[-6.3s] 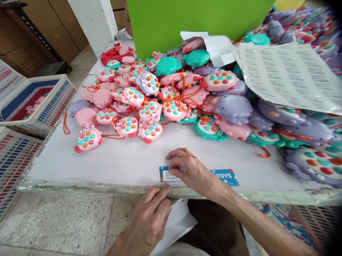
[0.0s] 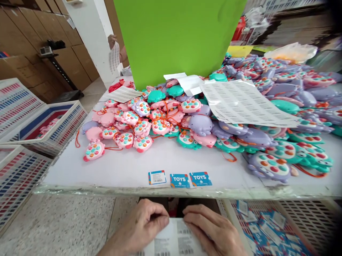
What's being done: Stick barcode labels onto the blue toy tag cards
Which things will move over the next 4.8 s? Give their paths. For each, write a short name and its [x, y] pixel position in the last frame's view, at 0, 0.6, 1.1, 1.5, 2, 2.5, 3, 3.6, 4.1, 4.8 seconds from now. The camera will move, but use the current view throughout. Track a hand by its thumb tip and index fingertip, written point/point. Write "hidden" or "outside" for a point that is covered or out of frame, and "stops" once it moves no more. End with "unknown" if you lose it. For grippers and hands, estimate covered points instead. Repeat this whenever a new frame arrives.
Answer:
white barcode label sheet: [170, 239] [162, 240] [168, 222] [168, 217] [182, 217] stops
small white barcode sticker: hidden hidden [158, 173] [160, 172] [181, 179] [182, 176] [182, 173] [181, 175] stops
left hand: [166, 219]/[170, 231] [158, 216]/[159, 229] [147, 211]/[158, 214] [150, 207]/[158, 212] [169, 210]/[173, 216] [170, 209]/[175, 212] [169, 206]/[175, 208] [170, 208]/[176, 211] [170, 207]/[176, 210] [169, 206]/[176, 206]
right hand: [190, 222]/[181, 223] [190, 229]/[185, 232] [164, 166]/[163, 171] [167, 165]/[165, 170] [184, 173]/[182, 179] [184, 170]/[184, 176] [186, 166]/[186, 172] [183, 169]/[183, 176] stops

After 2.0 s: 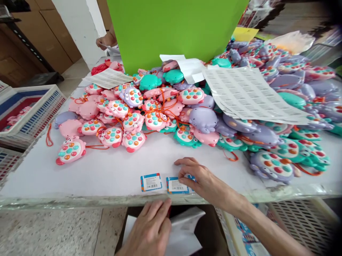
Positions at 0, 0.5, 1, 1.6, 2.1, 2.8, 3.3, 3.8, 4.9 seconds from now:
white barcode label sheet: [181, 231] [182, 229] [183, 229] [183, 229] [182, 229] [182, 228] [180, 229] [179, 230] [174, 254]
left hand: [165, 224]/[169, 229] [165, 222]/[172, 224] [165, 219]/[171, 219] [166, 221]/[172, 223] [166, 219]/[172, 222] [165, 218]/[173, 215] [163, 217]/[172, 211] [162, 219]/[171, 210] [162, 231]/[168, 236]
right hand: [181, 177]/[180, 184] [182, 174]/[182, 181] [185, 171]/[185, 177] [181, 173]/[180, 180] [180, 173]/[181, 182] [181, 174]/[181, 182] [176, 174]/[174, 158] [178, 170]/[177, 158] [185, 218]/[186, 231]

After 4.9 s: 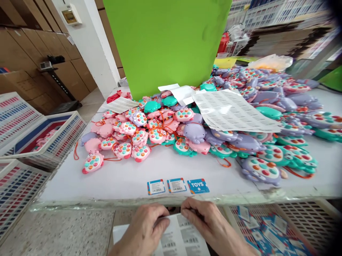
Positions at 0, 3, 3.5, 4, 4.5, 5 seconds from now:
white barcode label sheet: [175, 238] hidden hidden [162, 213] [167, 227] [172, 229]
blue TOYS tag card: [156, 187] [146, 171] [154, 178] [167, 183] stops
small white barcode sticker: [157, 187] [147, 172] [154, 179] [168, 183] stops
small white barcode sticker: [177, 186] hidden hidden [182, 180] [180, 183] [179, 185]
right hand: [183, 209]/[185, 221] [146, 169]/[149, 174] [159, 176]/[152, 173] [185, 174]/[181, 175] [172, 179]/[164, 174] [182, 209]/[176, 213]

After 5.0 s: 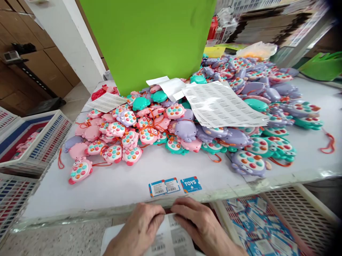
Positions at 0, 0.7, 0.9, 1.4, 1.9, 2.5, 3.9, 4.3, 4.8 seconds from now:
white barcode label sheet: [167, 238] [173, 248] [174, 248] [171, 243] [167, 232] [169, 221] stops
left hand: [163, 215]/[164, 232] [167, 223]/[170, 236] [168, 224]/[171, 235] [166, 219]/[168, 235] [189, 222]/[190, 224] [190, 213]/[190, 215] [188, 213]/[190, 216] [188, 212]/[191, 216] [188, 212]/[190, 213]
right hand: [175, 216]/[170, 220] [193, 225]/[183, 223] [196, 236]/[186, 229] [201, 240]/[195, 238] [196, 175]/[196, 179] [200, 175]/[199, 180] [197, 177]/[197, 183] stops

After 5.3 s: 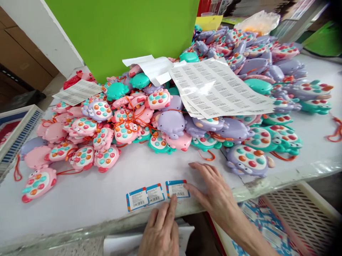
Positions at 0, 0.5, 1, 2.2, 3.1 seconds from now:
white barcode label sheet: [144, 242] [143, 243] hidden outside [134, 237]
blue TOYS tag card: [156, 194] [156, 194] [156, 194] [144, 200] [143, 198]
blue TOYS tag card: [177, 189] [177, 189] [176, 190] [152, 196] [149, 195]
right hand: [183, 182]/[183, 166] [174, 178]/[172, 171] [178, 192]/[178, 191] [147, 202]/[143, 206] [148, 200]/[140, 197]

